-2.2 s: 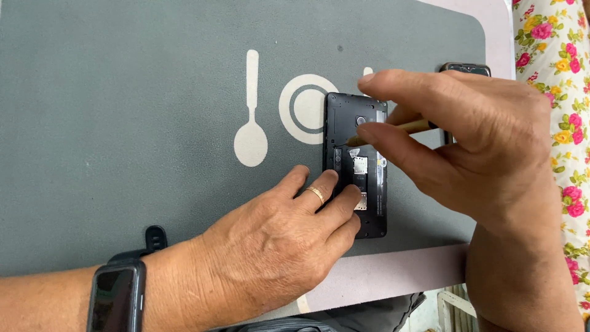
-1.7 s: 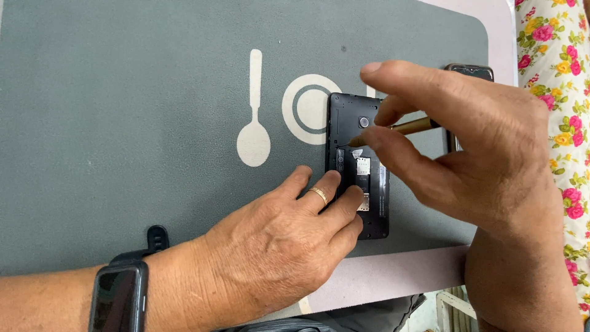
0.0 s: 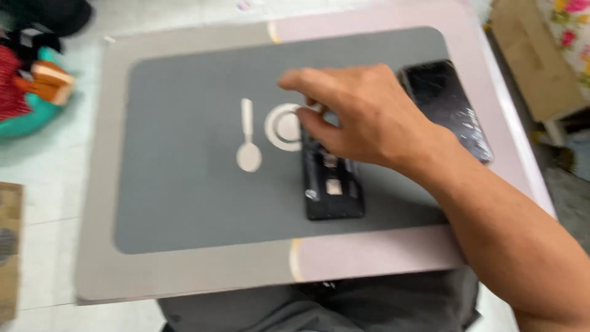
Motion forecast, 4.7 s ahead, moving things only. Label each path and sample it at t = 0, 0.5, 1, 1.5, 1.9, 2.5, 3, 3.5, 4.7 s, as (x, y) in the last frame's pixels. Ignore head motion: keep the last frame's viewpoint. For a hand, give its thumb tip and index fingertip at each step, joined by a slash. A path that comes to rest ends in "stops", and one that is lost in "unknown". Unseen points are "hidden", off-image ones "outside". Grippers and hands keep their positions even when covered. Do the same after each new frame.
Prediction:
gold precision screwdriver: hidden (316, 105) (314, 123) (312, 141) (328, 134) (326, 142) (320, 140) (324, 142) (329, 139)
right hand: (308, 108)/(288, 86) (307, 109)/(289, 86) (315, 121)/(284, 108) (308, 124)/(284, 122) (323, 123)/(301, 113) (327, 127)/(298, 125) (308, 132)/(296, 123) (312, 140)/(297, 123) (322, 133)/(302, 114)

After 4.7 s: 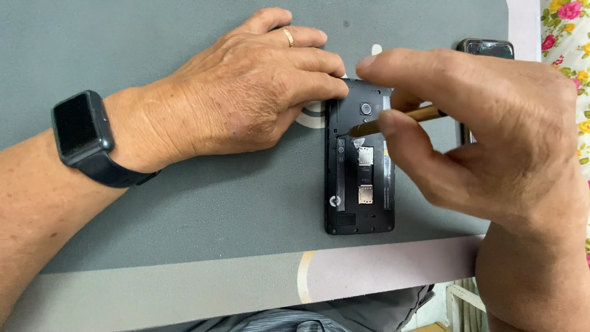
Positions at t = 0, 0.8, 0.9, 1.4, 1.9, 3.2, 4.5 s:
right hand: (388, 105)/(372, 69) (388, 98)/(370, 83) (384, 101)/(370, 75) (379, 100)/(372, 79) (380, 99)/(371, 78) (391, 103)/(364, 79) (369, 101)/(382, 64)

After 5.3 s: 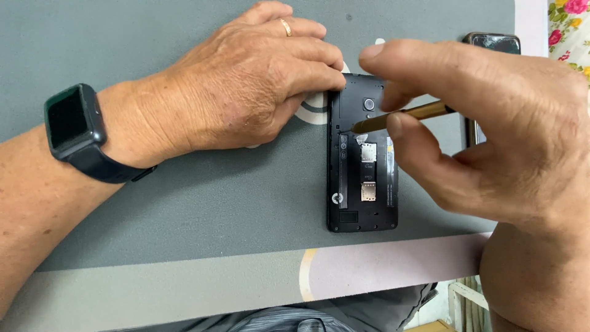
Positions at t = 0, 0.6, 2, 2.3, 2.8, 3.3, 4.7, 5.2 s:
right hand: (391, 92)/(367, 71) (382, 93)/(377, 64) (395, 90)/(374, 75) (402, 95)/(373, 81) (398, 106)/(372, 83) (394, 99)/(370, 65) (397, 100)/(372, 71) (408, 104)/(372, 70)

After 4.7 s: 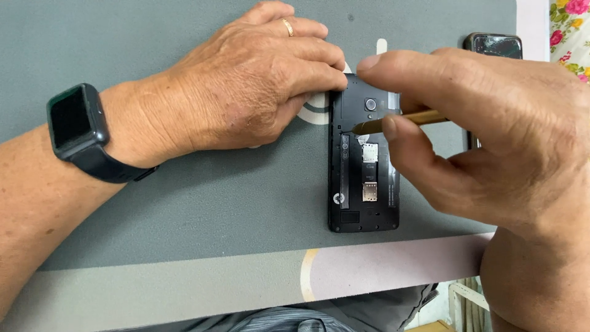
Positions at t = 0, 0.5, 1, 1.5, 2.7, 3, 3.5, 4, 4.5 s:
gold precision screwdriver: (411, 119) (411, 119) (412, 120) (412, 121) (415, 121) (416, 124) (411, 111) (409, 107) (414, 101)

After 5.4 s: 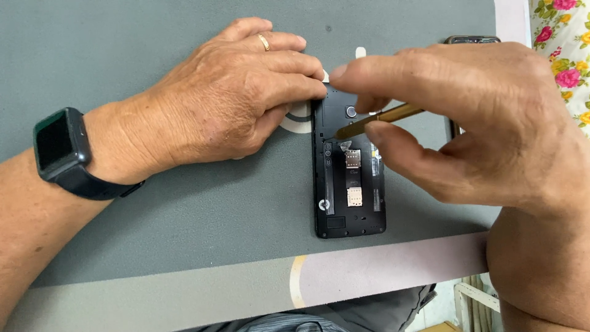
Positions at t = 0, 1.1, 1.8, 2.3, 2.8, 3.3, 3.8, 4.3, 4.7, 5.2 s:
gold precision screwdriver: (383, 118) (384, 114) (384, 117) (380, 113) (383, 114) (395, 108) (387, 118) (388, 113) (393, 115) (397, 112)
left hand: (290, 103)/(322, 94) (286, 102)/(320, 95) (286, 103)/(321, 94) (290, 99)/(321, 93) (283, 95)/(321, 85) (279, 94)/(314, 86) (272, 91)/(292, 91) (281, 91)/(320, 88) (288, 97)/(322, 86) (282, 102)/(313, 101)
right hand: (382, 110)/(344, 84) (365, 99)/(350, 79) (376, 99)/(345, 91) (382, 95)/(346, 83) (374, 99)/(348, 78) (383, 101)/(339, 65) (373, 116)/(340, 84) (373, 101)/(343, 78) (372, 103)/(352, 79) (365, 101)/(374, 58)

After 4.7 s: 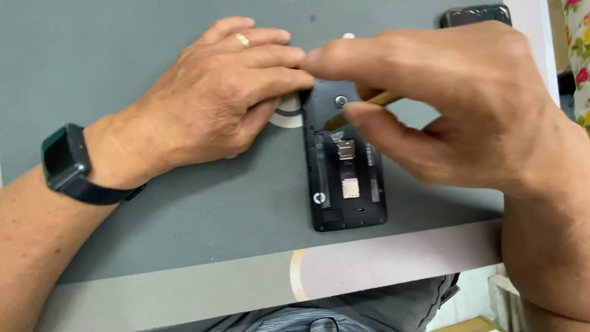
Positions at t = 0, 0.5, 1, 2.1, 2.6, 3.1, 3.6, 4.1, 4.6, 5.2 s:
gold precision screwdriver: (372, 103) (383, 100) (454, 77) (428, 74) (414, 104) (415, 97) (413, 101) (423, 104) (412, 129) (406, 136)
left hand: (277, 94)/(310, 79) (270, 99)/(301, 96) (266, 101)/(295, 101) (272, 104)/(306, 90) (272, 100)/(303, 91) stops
right hand: (351, 93)/(325, 70) (351, 91)/(353, 46) (457, 38)/outside (431, 45)/(419, 3) (409, 65)/(399, 38) (419, 62)/(403, 32) (420, 60)/(402, 35) (418, 70)/(411, 51) (409, 93)/(391, 92) (401, 94)/(380, 100)

